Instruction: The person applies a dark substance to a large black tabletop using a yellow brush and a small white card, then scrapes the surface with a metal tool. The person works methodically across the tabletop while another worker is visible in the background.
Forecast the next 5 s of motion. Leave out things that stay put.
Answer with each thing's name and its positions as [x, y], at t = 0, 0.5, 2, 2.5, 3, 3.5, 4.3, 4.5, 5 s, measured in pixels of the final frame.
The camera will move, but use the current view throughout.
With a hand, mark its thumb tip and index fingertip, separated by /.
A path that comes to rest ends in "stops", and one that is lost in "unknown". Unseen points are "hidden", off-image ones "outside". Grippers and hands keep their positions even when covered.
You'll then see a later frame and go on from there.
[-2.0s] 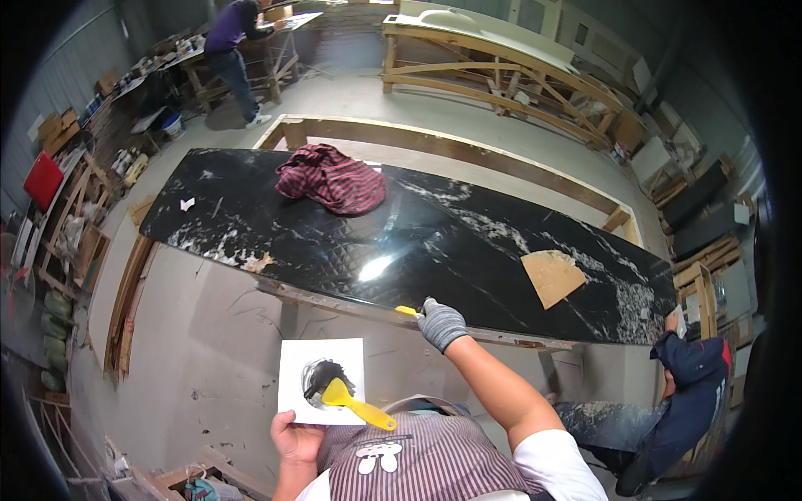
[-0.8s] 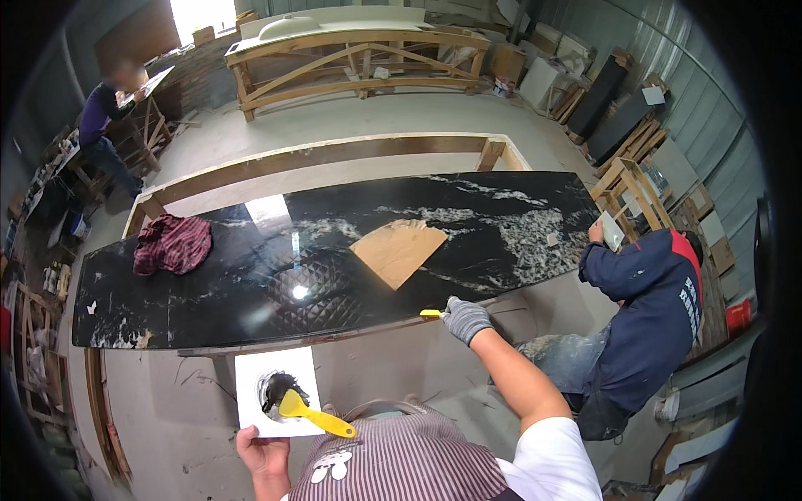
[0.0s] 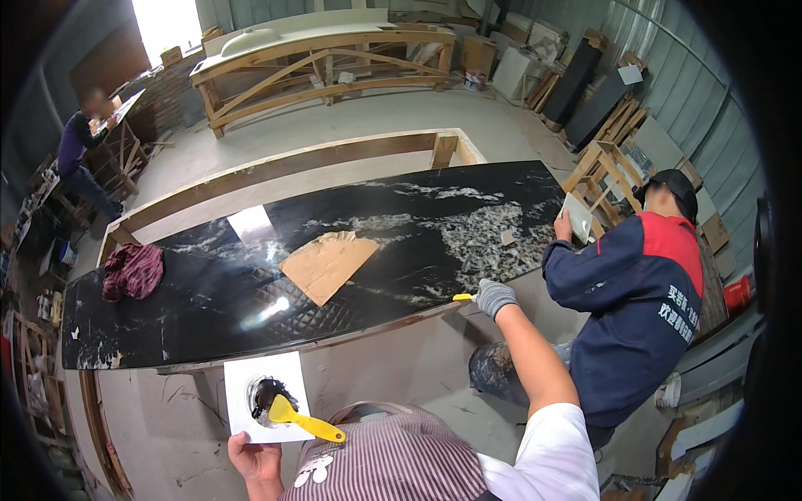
white square mixing tile: [267, 397] [269, 405] [218, 372] [190, 371] [207, 383] [215, 392] [212, 386] stops
yellow plastic scraper: [301, 421] [305, 426] [248, 402] [258, 413] [253, 410] [252, 410] [247, 422] [243, 415] [255, 417]
yellow utility knife: [465, 297] [491, 286] [266, 433] [288, 411] [286, 409] [283, 406] [274, 417] [271, 412] [284, 413]
left hand: [244, 434]/[245, 403] [249, 442]/[247, 413] [195, 403]/[199, 366] [181, 409]/[175, 369] [189, 419]/[187, 380] [186, 414]/[196, 378] [199, 422]/[195, 383] [203, 424]/[196, 385] [191, 420]/[195, 382]
right hand: [472, 298]/[482, 292] [500, 285]/[506, 277] [261, 434]/[261, 405] [272, 419]/[264, 415] [267, 418]/[258, 410] [263, 418]/[255, 410] [256, 428]/[250, 423] [253, 421]/[245, 416] [267, 425]/[260, 419]

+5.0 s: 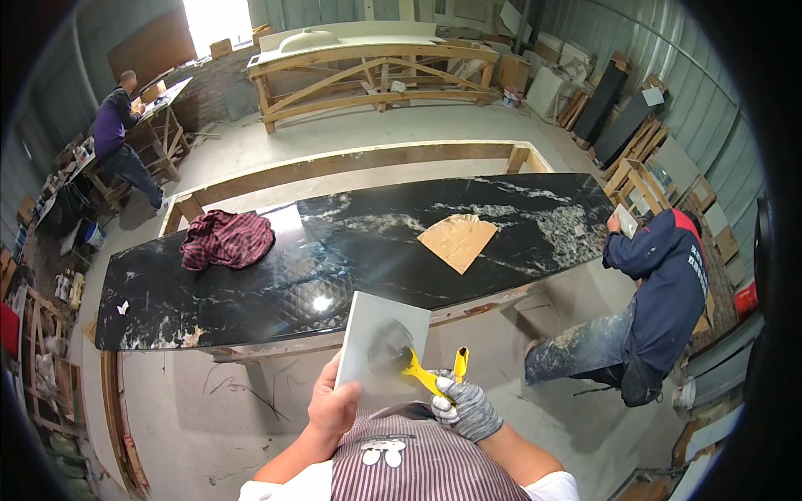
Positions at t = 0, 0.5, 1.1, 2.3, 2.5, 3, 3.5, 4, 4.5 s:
white square mixing tile: [382, 346] [384, 347] [372, 345] [361, 352] [363, 359] [374, 367] stops
yellow plastic scraper: [424, 376] [405, 354] [392, 368] [423, 359] [419, 375] [414, 377] stops
yellow utility knife: [460, 363] [423, 391] [401, 403] [465, 364] [463, 377] [454, 377] stops
left hand: [357, 388]/[356, 345] [352, 382]/[355, 342] [346, 379]/[346, 341] [322, 372]/[330, 349] [320, 377]/[331, 361] [325, 383]/[336, 376] stops
right hand: [440, 379]/[427, 377] [421, 389]/[414, 358] [407, 400]/[401, 371] [447, 367]/[425, 357] [443, 381]/[421, 370] [434, 383]/[415, 377] stops

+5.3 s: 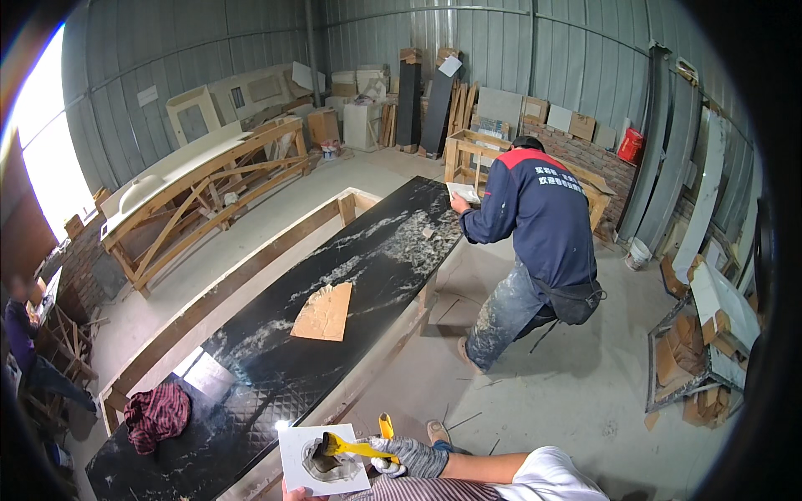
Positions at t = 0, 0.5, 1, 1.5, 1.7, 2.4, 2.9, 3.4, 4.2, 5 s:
white square mixing tile: [322, 460] [321, 460] [319, 460] [321, 462] [322, 462] [325, 464] [328, 464] [310, 448] [316, 318] [317, 322]
yellow plastic scraper: [353, 447] [352, 447] [350, 447] [352, 449] [352, 450] [355, 452] [361, 452] [359, 430] [367, 320] [337, 317]
yellow utility knife: [386, 427] [385, 427] [382, 427] [383, 427] [383, 428] [385, 431] [391, 430] [387, 408] [389, 308] [343, 304]
left hand: [297, 493]/[299, 481] [296, 495]/[299, 483] [296, 495]/[298, 483] [296, 496]/[299, 485] [298, 494]/[300, 483] [300, 496]/[303, 485] [305, 497]/[305, 483] [296, 483]/[295, 462] [319, 355]/[308, 348] [317, 363]/[311, 359]
right hand: [374, 442]/[356, 446] [373, 442]/[354, 447] [371, 442]/[354, 446] [371, 443]/[354, 447] [373, 446]/[354, 449] [374, 448]/[355, 451] [378, 445]/[365, 457] [380, 424]/[379, 433] [383, 331]/[379, 327] [354, 313]/[350, 310]

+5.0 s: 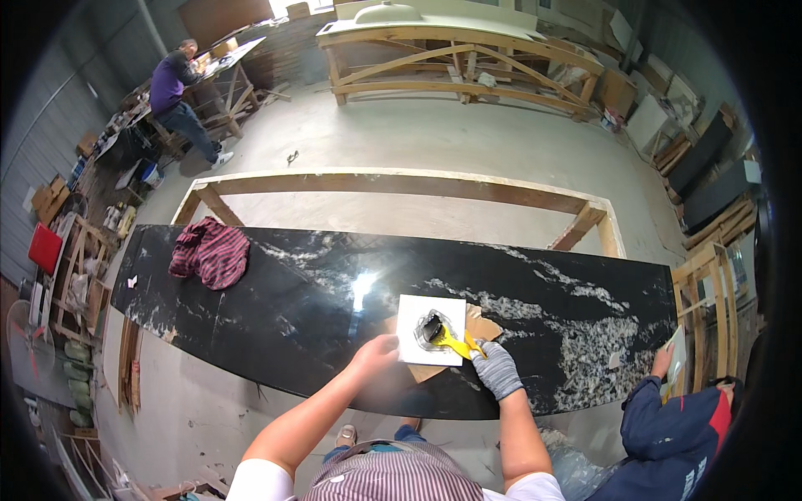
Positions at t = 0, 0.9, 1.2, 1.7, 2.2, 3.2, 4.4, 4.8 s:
yellow utility knife: [472, 343] [357, 339] [352, 332] [348, 341] stops
left hand: [392, 353]/[394, 338] [346, 457]/[355, 456] [304, 452]/[315, 448] [223, 451]/[231, 452] [176, 438]/[182, 445] [127, 359]/[128, 366] [134, 321]/[135, 305] [134, 321]/[135, 304]
right hand: [474, 353]/[477, 342] [380, 351]/[373, 331] [370, 332]/[369, 316] [219, 382]/[221, 376] [162, 364]/[169, 361] [130, 351]/[135, 352] [129, 360]/[135, 362] [131, 360]/[136, 362]

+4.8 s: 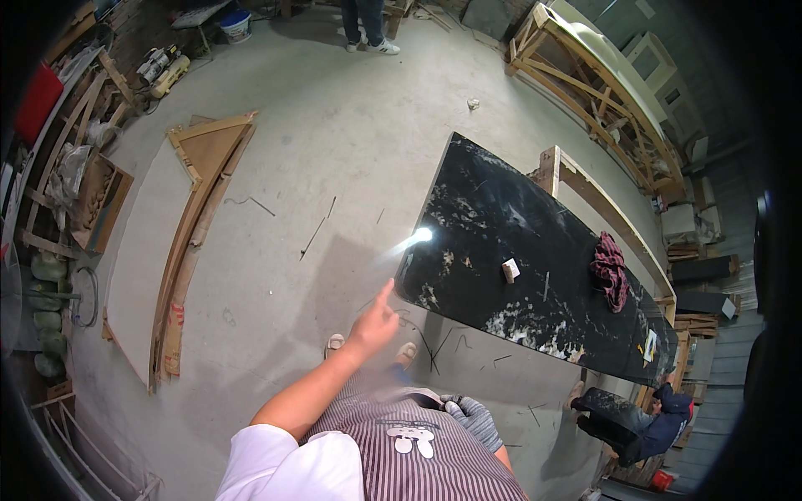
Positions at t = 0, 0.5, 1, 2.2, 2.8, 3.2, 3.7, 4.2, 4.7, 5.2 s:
left hand: [394, 318]/[387, 281] [393, 318]/[385, 279] [394, 326]/[384, 287] [413, 342]/[399, 301] [417, 344]/[399, 302] [411, 330]/[389, 290] [395, 315]/[390, 270] [388, 316]/[392, 270] [392, 327]/[391, 280] [405, 336]/[390, 288]

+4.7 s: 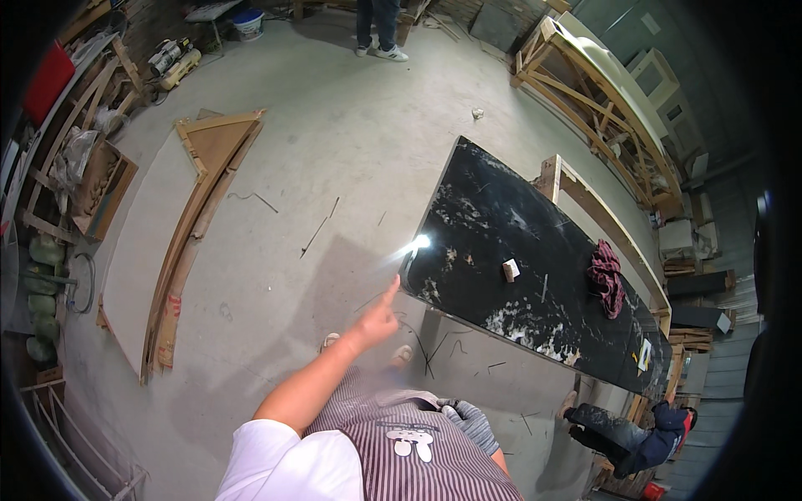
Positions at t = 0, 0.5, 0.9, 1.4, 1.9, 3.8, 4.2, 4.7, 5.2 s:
left hand: [392, 323]/[393, 276] [404, 332]/[392, 284] [413, 341]/[396, 292] [400, 322]/[389, 291] [396, 310]/[387, 269] [408, 330]/[390, 288] stops

